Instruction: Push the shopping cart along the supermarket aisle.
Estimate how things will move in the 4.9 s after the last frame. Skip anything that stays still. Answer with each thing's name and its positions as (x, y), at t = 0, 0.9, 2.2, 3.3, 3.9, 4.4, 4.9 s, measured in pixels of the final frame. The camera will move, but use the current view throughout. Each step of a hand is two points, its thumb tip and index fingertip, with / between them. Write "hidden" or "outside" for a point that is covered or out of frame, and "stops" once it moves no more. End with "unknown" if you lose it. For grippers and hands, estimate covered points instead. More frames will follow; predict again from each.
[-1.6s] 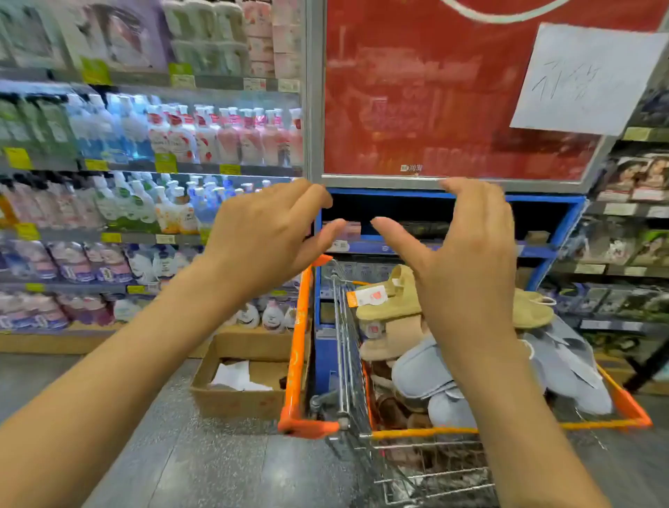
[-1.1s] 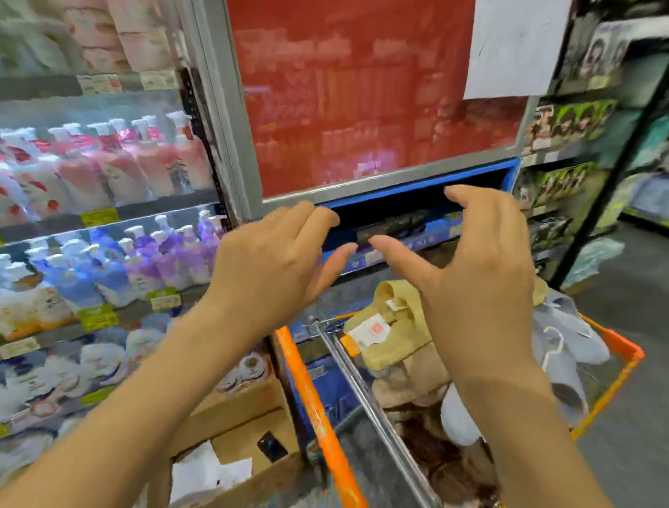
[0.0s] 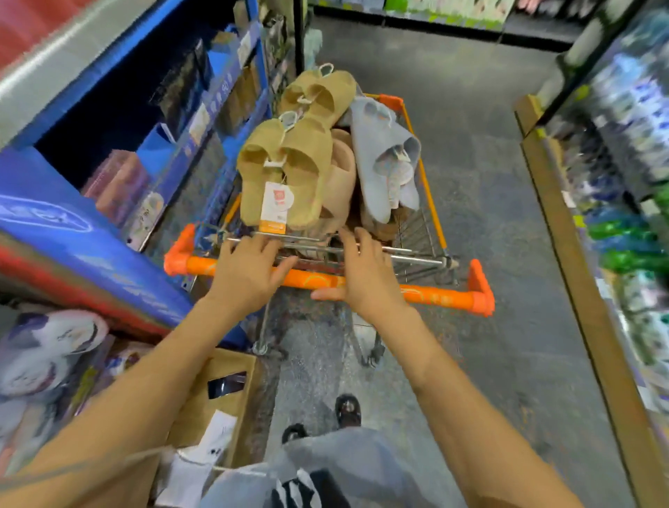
shopping cart with orange handle: (332, 215) (361, 202) (429, 133) (458, 62) (478, 33) (492, 15) (508, 2)
left hand: (291, 260)/(269, 256) (333, 251)/(321, 250) (423, 117)/(417, 116) (471, 20)/(467, 20) outside outside outside
right hand: (313, 295)/(345, 228) (402, 264)/(409, 265) (476, 130)/(490, 130) (510, 28)/(515, 30) outside outside outside

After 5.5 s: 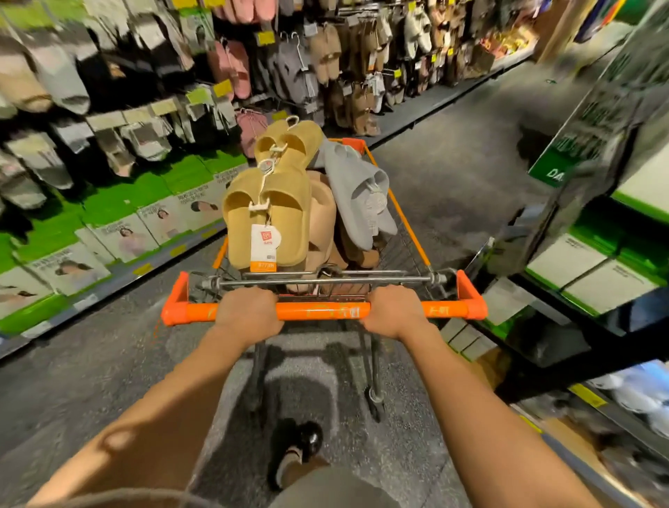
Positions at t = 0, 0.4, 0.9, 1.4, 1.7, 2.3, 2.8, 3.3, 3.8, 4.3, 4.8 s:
shopping cart with orange handle: (322, 243) (328, 210) (356, 186) (396, 158) (420, 143) (461, 125) (497, 112) (516, 97) (534, 90) (538, 87) (539, 86)
left hand: (278, 311)/(268, 315) (257, 239)/(250, 232) (289, 168)/(285, 169) (342, 128)/(337, 127) (376, 111)/(373, 110) (432, 88)/(428, 89) (473, 71)/(472, 73) (505, 60)/(502, 61) (519, 52)/(516, 52) (527, 48)/(525, 48) (538, 34)/(536, 37)
right hand: (364, 315)/(377, 317) (337, 240)/(350, 247) (337, 183)/(348, 190) (389, 147)/(392, 149) (419, 128)/(424, 129) (469, 102)/(472, 105) (509, 86)/(510, 89) (537, 71)/(541, 72) (549, 60)/(553, 61) (555, 56)/(560, 56) (559, 37)/(562, 37)

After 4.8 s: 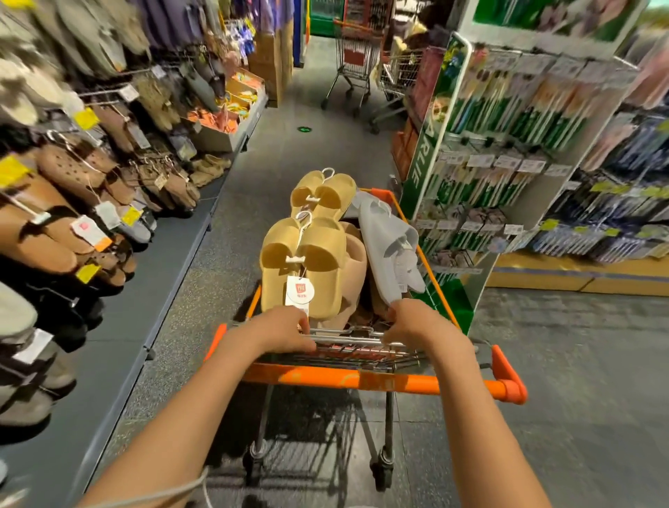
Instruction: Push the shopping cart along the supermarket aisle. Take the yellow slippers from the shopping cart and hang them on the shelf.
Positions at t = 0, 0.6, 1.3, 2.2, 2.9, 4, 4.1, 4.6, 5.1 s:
pair of yellow slippers: (303, 265) (303, 265) (303, 265) (309, 273) (295, 239) (167, 91) (154, 85) (109, 94) (82, 90)
left hand: (316, 347)/(311, 335) (186, 205)/(193, 181) (232, 146)/(246, 143) (304, 211)/(308, 213) (307, 174)/(311, 176) (139, 40)/(136, 40) (120, 34)/(118, 35) (54, 42)/(42, 35) (11, 18)/outside
right hand: (386, 340)/(391, 328) (280, 243)/(303, 229) (284, 190)/(298, 180) (308, 216)/(315, 215) (305, 185)/(308, 180) (146, 46)/(146, 54) (126, 36)/(125, 46) (59, 23)/(56, 34) (26, 2)/(7, 23)

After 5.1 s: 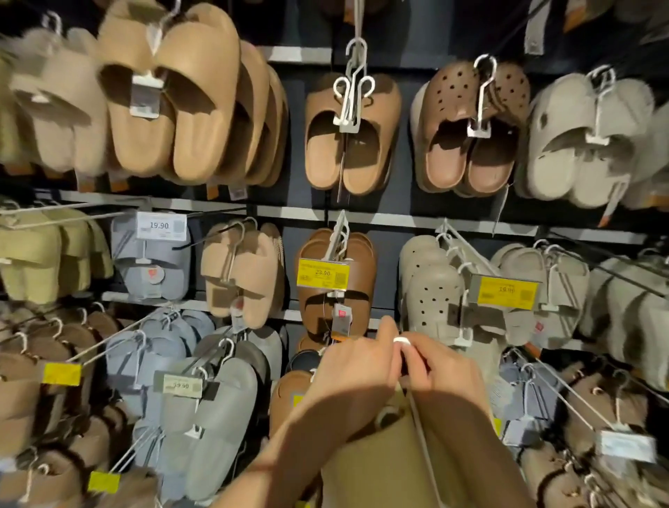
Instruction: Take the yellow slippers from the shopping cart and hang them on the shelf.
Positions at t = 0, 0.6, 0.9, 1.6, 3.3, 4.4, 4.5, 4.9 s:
pair of yellow slippers: (395, 461) outside outside (230, 501) outside outside stops
left hand: (384, 345)/(378, 337) (520, 391)/(511, 373) (432, 384)/(416, 380) (216, 387)/(201, 394) outside unknown
right hand: (409, 347)/(388, 342) (521, 410)/(503, 409) (431, 384)/(415, 388) (219, 396)/(211, 389) outside unknown

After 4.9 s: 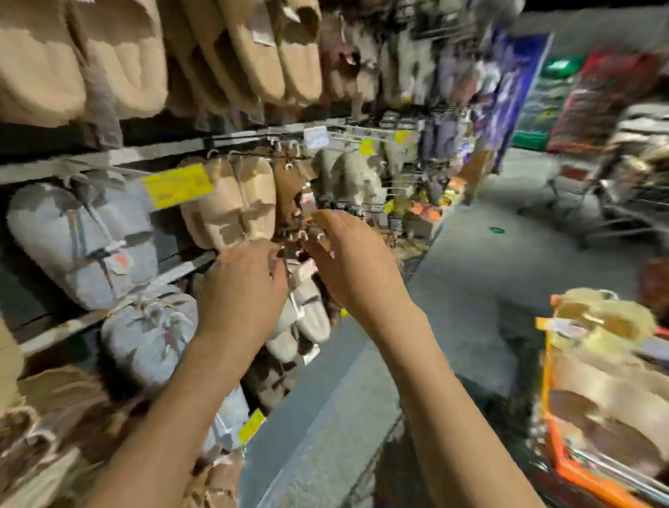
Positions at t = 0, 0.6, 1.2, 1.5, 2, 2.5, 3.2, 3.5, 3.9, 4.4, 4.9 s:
pair of yellow slippers: (601, 319) (601, 319) (601, 319) (601, 319) (603, 321) (598, 271) (429, 174) (358, 190) (274, 255) (139, 358) outside
left hand: (275, 257)/(273, 249) (585, 270)/(579, 275) (598, 246)/(599, 244) (588, 269)/(586, 266) (606, 304)/(604, 300) (595, 268)/(597, 260) (423, 162)/(412, 150) (364, 162)/(346, 146) (273, 216)/(253, 197) (102, 304)/(66, 287) outside
right hand: (306, 236)/(310, 213) outside outside (634, 279)/(646, 281) (622, 299)/(623, 304) (614, 250)/(613, 257) (425, 123)/(423, 137) (358, 110)/(354, 127) (259, 147)/(264, 167) (63, 213)/(96, 236) outside

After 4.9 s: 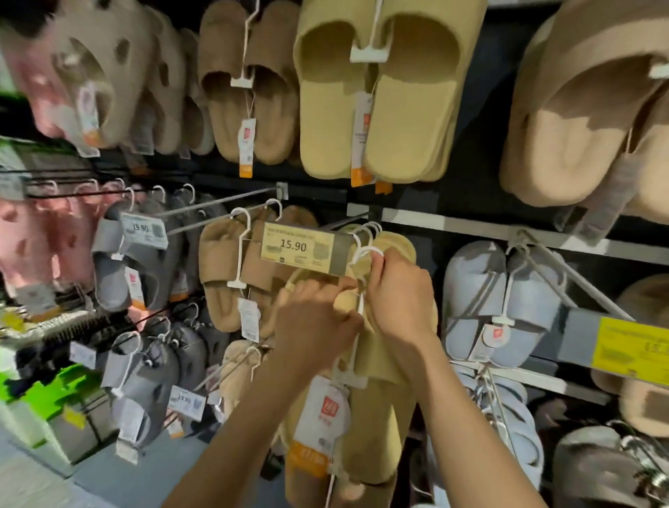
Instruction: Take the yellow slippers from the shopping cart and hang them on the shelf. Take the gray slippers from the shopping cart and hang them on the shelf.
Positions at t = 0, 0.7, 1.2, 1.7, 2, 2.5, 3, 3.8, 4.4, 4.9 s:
pair of yellow slippers: (355, 372) (318, 325) (298, 311) hidden hidden hidden hidden hidden hidden hidden
left hand: (355, 311)/(348, 288) (325, 295)/(325, 299) (327, 319)/(326, 313) outside unknown

